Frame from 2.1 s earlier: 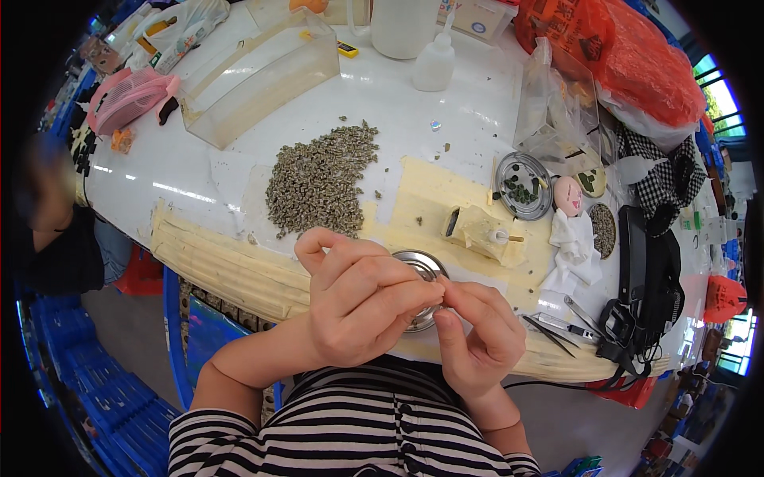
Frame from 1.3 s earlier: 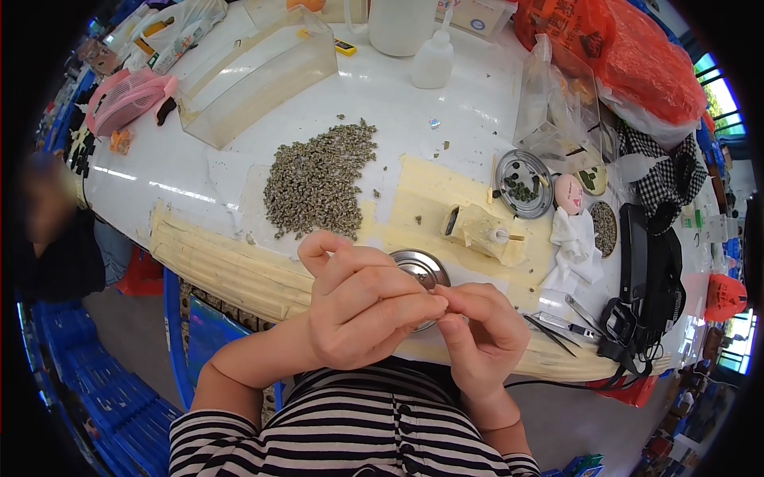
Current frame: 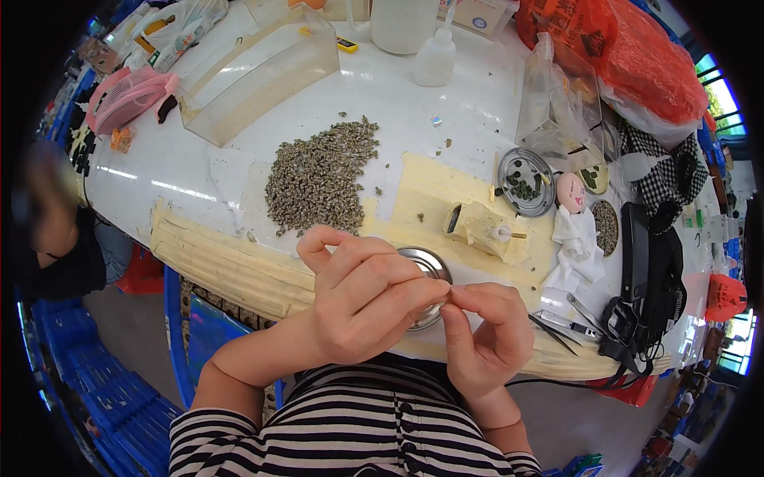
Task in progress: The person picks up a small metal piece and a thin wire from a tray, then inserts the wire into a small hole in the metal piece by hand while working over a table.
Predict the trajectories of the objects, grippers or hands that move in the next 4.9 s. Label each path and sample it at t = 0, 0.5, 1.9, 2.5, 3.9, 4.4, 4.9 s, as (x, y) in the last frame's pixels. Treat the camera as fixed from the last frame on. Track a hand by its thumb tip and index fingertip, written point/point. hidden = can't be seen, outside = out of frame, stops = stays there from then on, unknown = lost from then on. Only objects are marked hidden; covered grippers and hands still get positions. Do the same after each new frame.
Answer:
left hand: (421, 299)/(437, 284) (422, 299)/(432, 282) (427, 305)/(438, 295) (425, 288)/(430, 275) (431, 306)/(440, 303) (426, 306)/(433, 289) (425, 292)/(431, 285)
right hand: (437, 306)/(454, 292) (433, 306)/(442, 283) (443, 316)/(451, 303) (436, 305)/(448, 279) (434, 323)/(442, 303) (432, 312)/(441, 286) (433, 312)/(450, 296)

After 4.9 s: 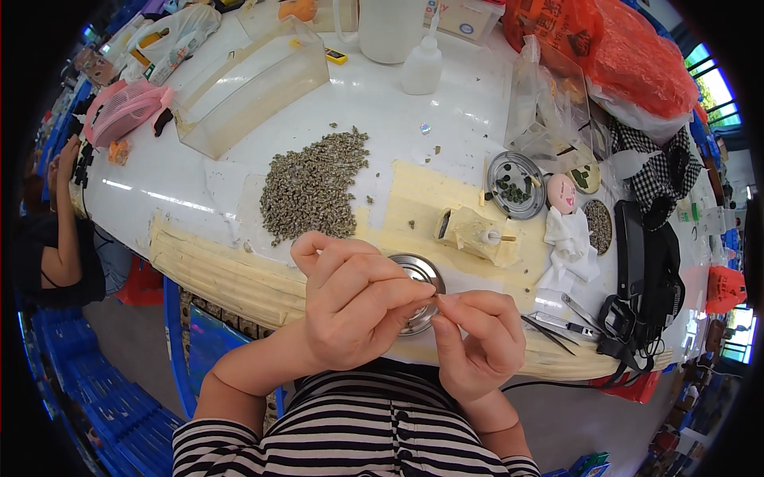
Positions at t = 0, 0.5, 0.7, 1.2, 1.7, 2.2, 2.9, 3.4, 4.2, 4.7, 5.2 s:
left hand: (418, 297)/(423, 290) (424, 306)/(433, 302) (427, 310)/(438, 306) (433, 296)/(438, 291) (419, 299)/(433, 294) (421, 313)/(428, 294) (412, 297)/(429, 292) (420, 315)/(437, 315) (402, 293)/(426, 288) (415, 297)/(429, 288) (418, 300)/(430, 289)
right hand: (427, 317)/(442, 300) (439, 309)/(440, 304) (446, 304)/(435, 300) (450, 290)/(439, 281) (438, 306)/(444, 292) (432, 317)/(431, 295) (433, 315)/(445, 296) (445, 318)/(442, 311) (432, 307)/(444, 287) (436, 307)/(446, 288) (440, 304)/(447, 293)

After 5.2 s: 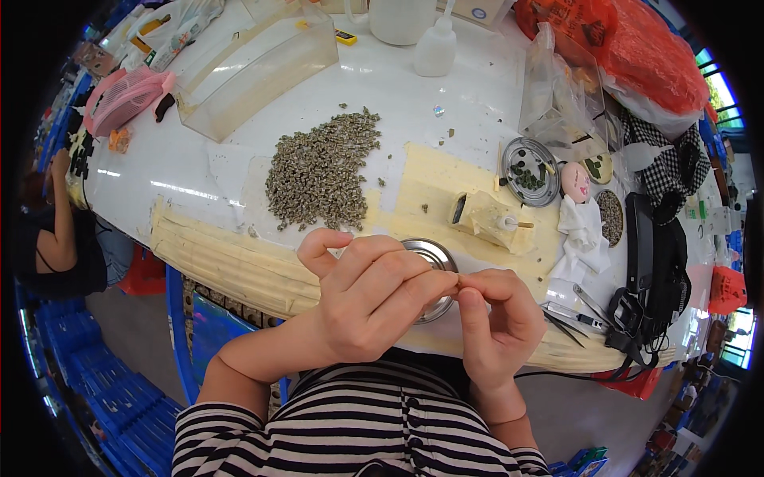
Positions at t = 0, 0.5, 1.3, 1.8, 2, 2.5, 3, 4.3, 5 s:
small metal piece: hidden hidden (453, 300) (455, 295) (453, 290) (444, 285) (446, 283) (455, 293) (455, 310)
left hand: (430, 287)/(444, 276) (438, 296)/(442, 286) (440, 302)/(442, 289) (441, 302)/(445, 286) (433, 292)/(442, 283) (430, 286)/(432, 279) (432, 284)/(433, 278) (433, 300)/(443, 291) (434, 315)/(447, 303)
right hand: (452, 292)/(460, 281) (456, 292)/(451, 286) (459, 296)/(447, 293) (461, 294)/(451, 291) (467, 293)/(457, 287) (452, 300)/(454, 284) (455, 296)/(455, 284) (453, 289)/(458, 284) (461, 304)/(445, 295)

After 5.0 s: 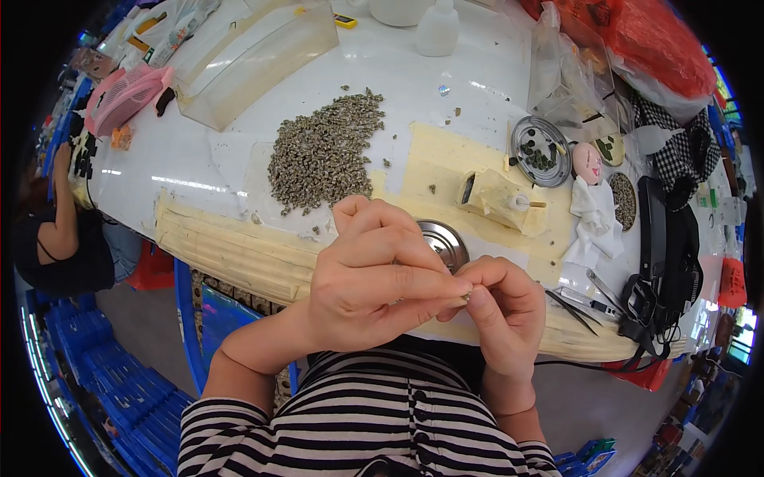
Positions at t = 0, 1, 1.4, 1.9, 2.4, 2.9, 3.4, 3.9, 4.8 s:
small metal piece: (466, 296) (461, 280) (451, 264) hidden hidden hidden hidden hidden hidden
small metal piece: hidden hidden hidden hidden hidden hidden (376, 215) (444, 277) (447, 262)
left hand: (444, 300)/(457, 288) (434, 289)/(454, 273) (429, 273)/(441, 256) (303, 160)/(299, 154) (305, 159)/(302, 154) (301, 173)/(302, 164) (368, 225)/(380, 194) (437, 292)/(460, 259) (434, 268)/(457, 243)
right hand: (472, 289)/(456, 280) (460, 293)/(466, 272) (483, 286)/(482, 263) (489, 284)/(486, 273) (484, 286)/(479, 277) (463, 289)/(462, 274) (454, 288)/(459, 272) (450, 283)/(448, 271) (450, 274)/(462, 262)

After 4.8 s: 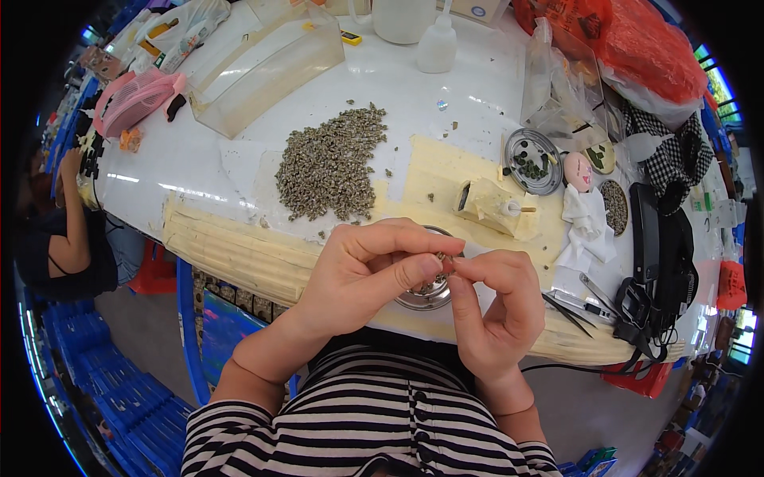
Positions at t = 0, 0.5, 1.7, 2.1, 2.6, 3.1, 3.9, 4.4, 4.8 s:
thin wire needle with tan handle: (528, 210) (528, 210) (528, 210) (528, 210) (528, 210) (526, 256) (498, 253) (534, 243) (526, 211)
small metal piece: (444, 264) (445, 275) (455, 285) (451, 291) (449, 251) (449, 254) stops
left hand: (432, 268)/(453, 246) (434, 292)/(445, 264) (439, 293)/(455, 273) (434, 305)/(445, 289) (436, 258)/(442, 242) (437, 264)/(441, 246) (435, 269)/(444, 249) (434, 268)/(441, 249) (429, 266)/(438, 251)
right hand: (447, 275)/(458, 263) (445, 279)/(458, 268) (461, 287)/(465, 278) (468, 302)/(464, 281) (532, 214)/(542, 201) (535, 254)/(539, 249) (505, 247)/(509, 247) (544, 236)/(545, 241) (535, 215)/(548, 210)

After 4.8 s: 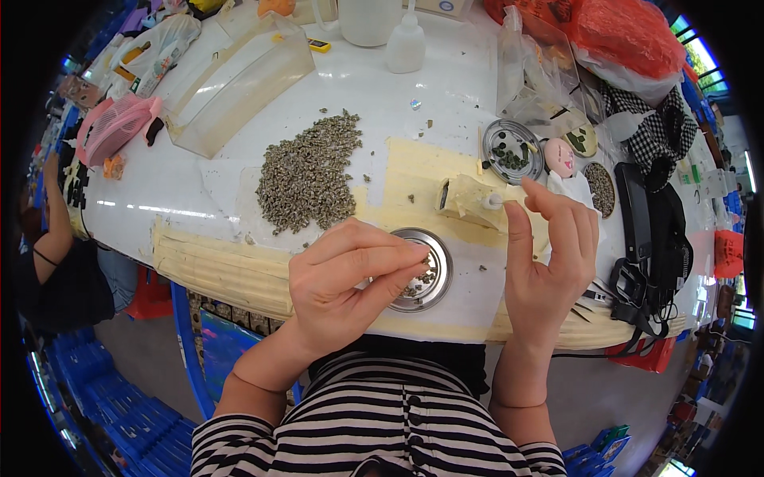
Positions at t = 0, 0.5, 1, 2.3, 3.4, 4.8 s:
small metal piece: (427, 258) (433, 269) (429, 264) (431, 272) (439, 277) (439, 280)
left hand: (413, 268)/(419, 252) (420, 276)/(428, 260) (415, 274)/(424, 254) (416, 274)/(425, 259) (417, 281)/(428, 269) (420, 286)/(431, 270)
right hand: (516, 206)/(528, 200) (435, 280)/(436, 269) (433, 284)/(434, 260) (431, 288)/(439, 268) (424, 292)/(433, 271) (433, 294)/(449, 280)

